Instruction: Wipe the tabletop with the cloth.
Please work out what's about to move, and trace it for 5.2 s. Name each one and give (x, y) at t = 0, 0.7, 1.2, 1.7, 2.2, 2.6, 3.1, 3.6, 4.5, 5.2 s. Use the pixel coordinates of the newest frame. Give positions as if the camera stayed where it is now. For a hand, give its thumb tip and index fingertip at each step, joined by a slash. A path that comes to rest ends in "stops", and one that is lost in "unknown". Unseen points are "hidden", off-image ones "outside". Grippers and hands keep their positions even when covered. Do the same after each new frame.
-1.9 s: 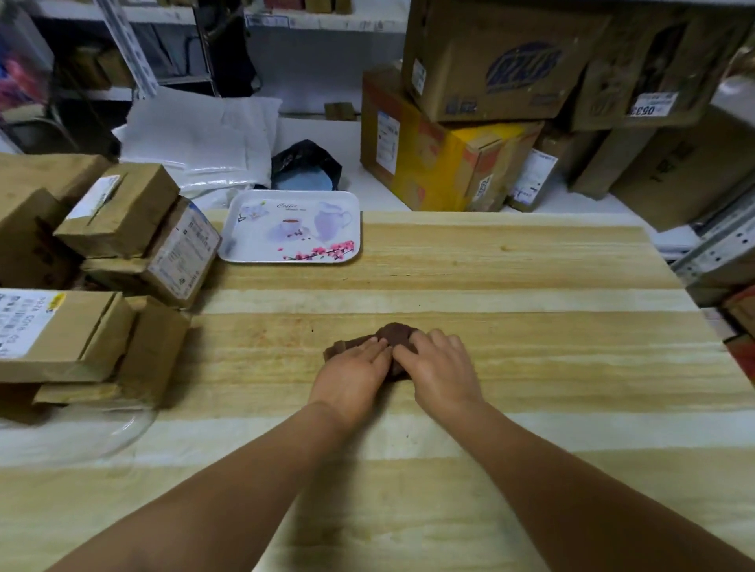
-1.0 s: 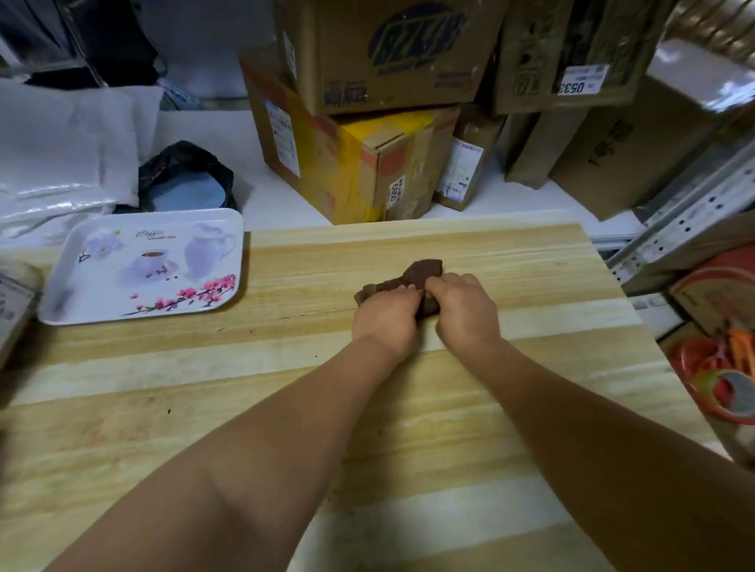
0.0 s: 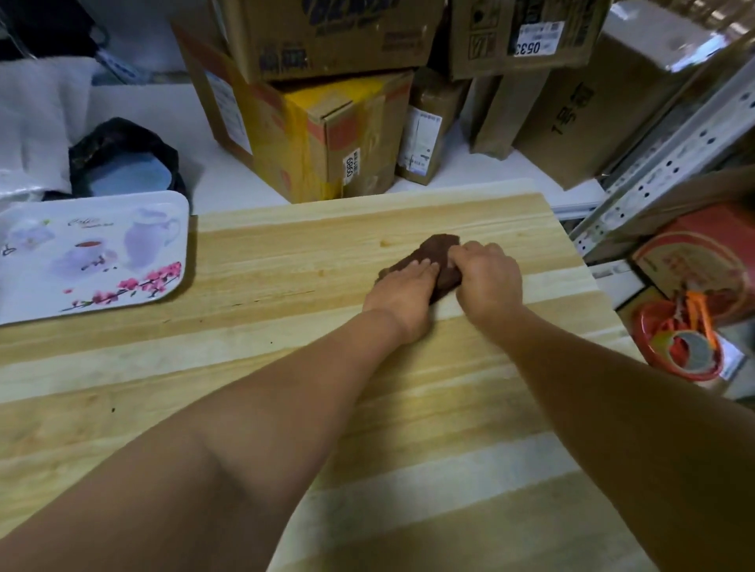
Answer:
dark brown cloth: (434, 262) (402, 418) (241, 491) (371, 466) outside outside outside (128, 342) (191, 342) (276, 247)
left hand: (420, 296)/(435, 253) (366, 462)/(385, 436) (226, 561)/(242, 484) (341, 515)/(358, 485) outside outside outside (120, 379)/(132, 365) (171, 394)/(180, 370) (260, 268)/(267, 265)
right hand: (468, 271)/(455, 265) (440, 462)/(421, 430) (248, 558)/(250, 504) (397, 525)/(377, 487) outside outside (9, 486)/(12, 474) (173, 366)/(144, 354) (243, 387)/(220, 366) (299, 263)/(288, 257)

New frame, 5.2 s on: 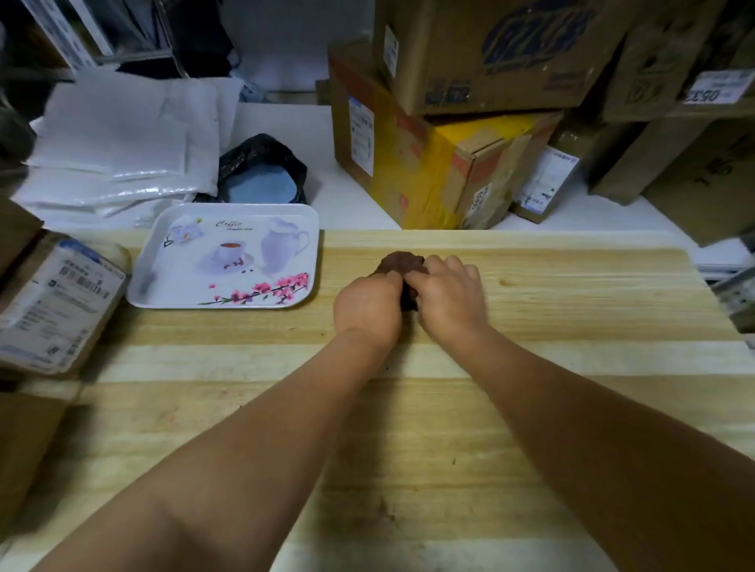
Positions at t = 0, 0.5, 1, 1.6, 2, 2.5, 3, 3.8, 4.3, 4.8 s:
dark brown cloth: (402, 274) (442, 342) (489, 271) (549, 280) (598, 327) (612, 324) (610, 392) (349, 480) (481, 474) (168, 500)
left hand: (387, 293)/(391, 289) (416, 364)/(423, 358) (482, 294)/(480, 283) (536, 291)/(538, 283) (586, 352)/(582, 339) (596, 331)/(595, 326) (578, 403)/(575, 398) (326, 520)/(336, 492) (441, 506)/(451, 479) (135, 549)/(140, 524)
right hand: (421, 292)/(409, 284) (451, 396)/(450, 373) (504, 296)/(490, 277) (564, 309)/(559, 288) (599, 351)/(595, 331) (627, 351)/(624, 333) (607, 422)/(602, 398) (384, 532)/(360, 492) (502, 542)/(477, 489) (184, 535)/(174, 509)

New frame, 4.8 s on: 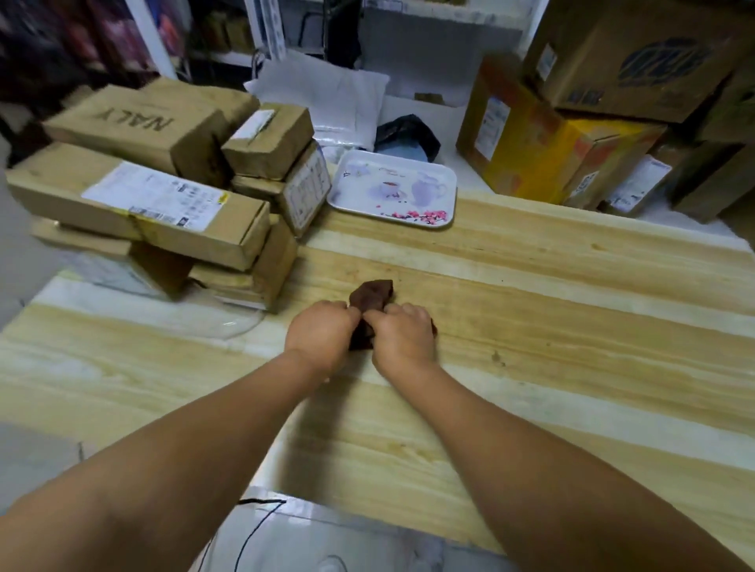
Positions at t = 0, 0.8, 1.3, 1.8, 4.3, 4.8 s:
dark brown cloth: (368, 309) (329, 331) (406, 356) (544, 370) hidden (440, 203)
left hand: (346, 331)/(347, 321) (297, 359)/(310, 340) (375, 376)/(384, 365) (509, 377)/(519, 367) unknown
right hand: (378, 329)/(367, 319) (343, 368)/(332, 348) (426, 412)/(408, 382) (555, 429)/(538, 400) unknown

